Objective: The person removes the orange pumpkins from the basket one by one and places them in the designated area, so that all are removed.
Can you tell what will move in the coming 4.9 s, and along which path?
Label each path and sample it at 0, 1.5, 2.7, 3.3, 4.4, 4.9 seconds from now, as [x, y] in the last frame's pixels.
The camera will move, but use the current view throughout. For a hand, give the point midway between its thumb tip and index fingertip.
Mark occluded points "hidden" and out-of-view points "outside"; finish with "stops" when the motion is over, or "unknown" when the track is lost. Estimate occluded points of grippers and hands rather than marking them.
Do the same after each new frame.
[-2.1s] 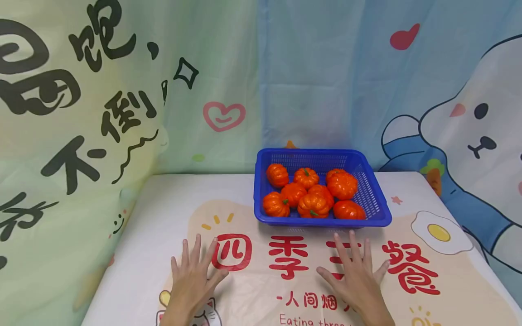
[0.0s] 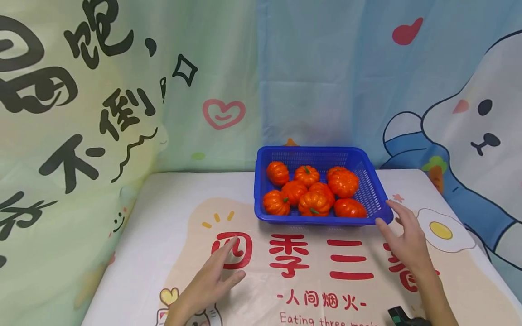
small orange pumpkin: [276, 203] [276, 203] [276, 203] hidden [274, 189] [266, 190]
left hand: [250, 251] [275, 200] [291, 198] unknown
right hand: [384, 208] [379, 185] stops

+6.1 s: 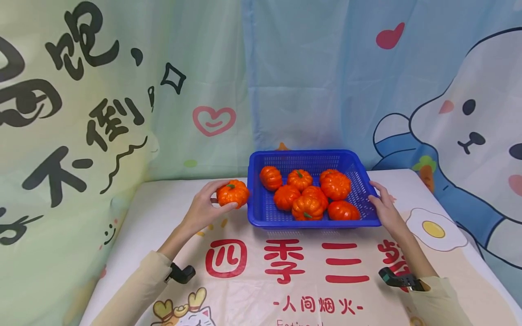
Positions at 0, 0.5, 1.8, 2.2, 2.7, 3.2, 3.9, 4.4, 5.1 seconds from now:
small orange pumpkin: [233, 194] [209, 193] [165, 197] stops
left hand: [241, 192] [218, 192] [173, 196] [173, 197] [172, 197] [170, 183] [221, 189] [238, 197] [255, 198]

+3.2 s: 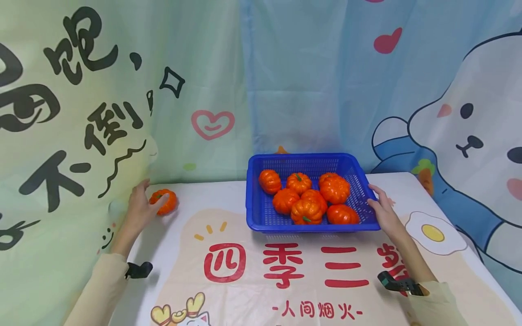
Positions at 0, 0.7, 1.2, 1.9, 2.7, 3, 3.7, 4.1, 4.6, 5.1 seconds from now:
left hand: [168, 186] [219, 192] [237, 200] [254, 202] [283, 190] [292, 188] [315, 178] [329, 169] [340, 177] [343, 185]

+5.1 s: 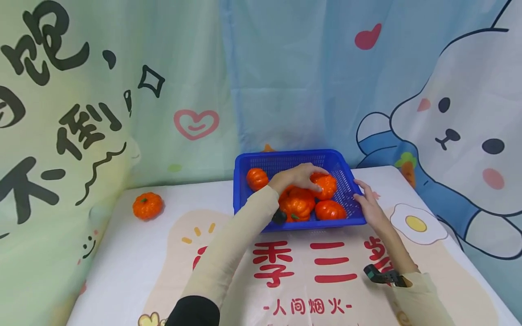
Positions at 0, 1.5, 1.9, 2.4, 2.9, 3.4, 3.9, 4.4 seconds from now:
small orange pumpkin: [323, 186] [326, 185] [322, 180] [322, 201] [287, 215] [242, 203] [226, 194] [219, 190]
left hand: [329, 182] [333, 183] [330, 178] [324, 198] [291, 213] [246, 200] [231, 192] [225, 189]

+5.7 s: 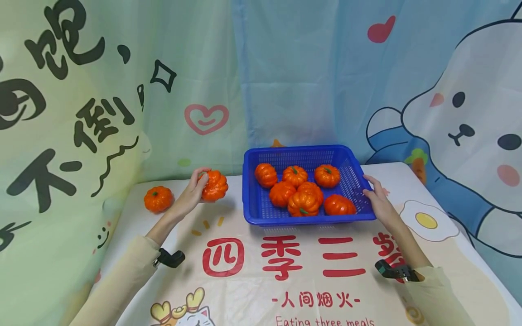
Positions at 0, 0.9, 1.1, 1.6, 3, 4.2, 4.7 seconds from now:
small orange pumpkin: [213, 186] [201, 187] [199, 188] [196, 190] stops
left hand: [218, 172] [209, 183] [209, 186] [207, 186] [221, 174] [268, 163] [278, 163]

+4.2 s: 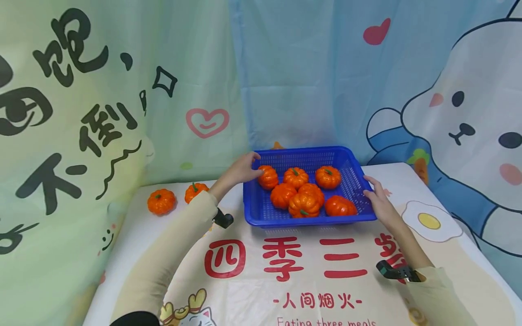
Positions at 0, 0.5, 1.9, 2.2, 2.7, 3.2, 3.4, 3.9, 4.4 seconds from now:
small orange pumpkin: [268, 177] [267, 177] [270, 174] [271, 171] [258, 167] [227, 158] [223, 162] [224, 171] [226, 181]
left hand: [268, 165] [279, 164] [281, 171] [279, 168] [264, 164] [233, 157] [229, 162] [230, 172] [233, 177]

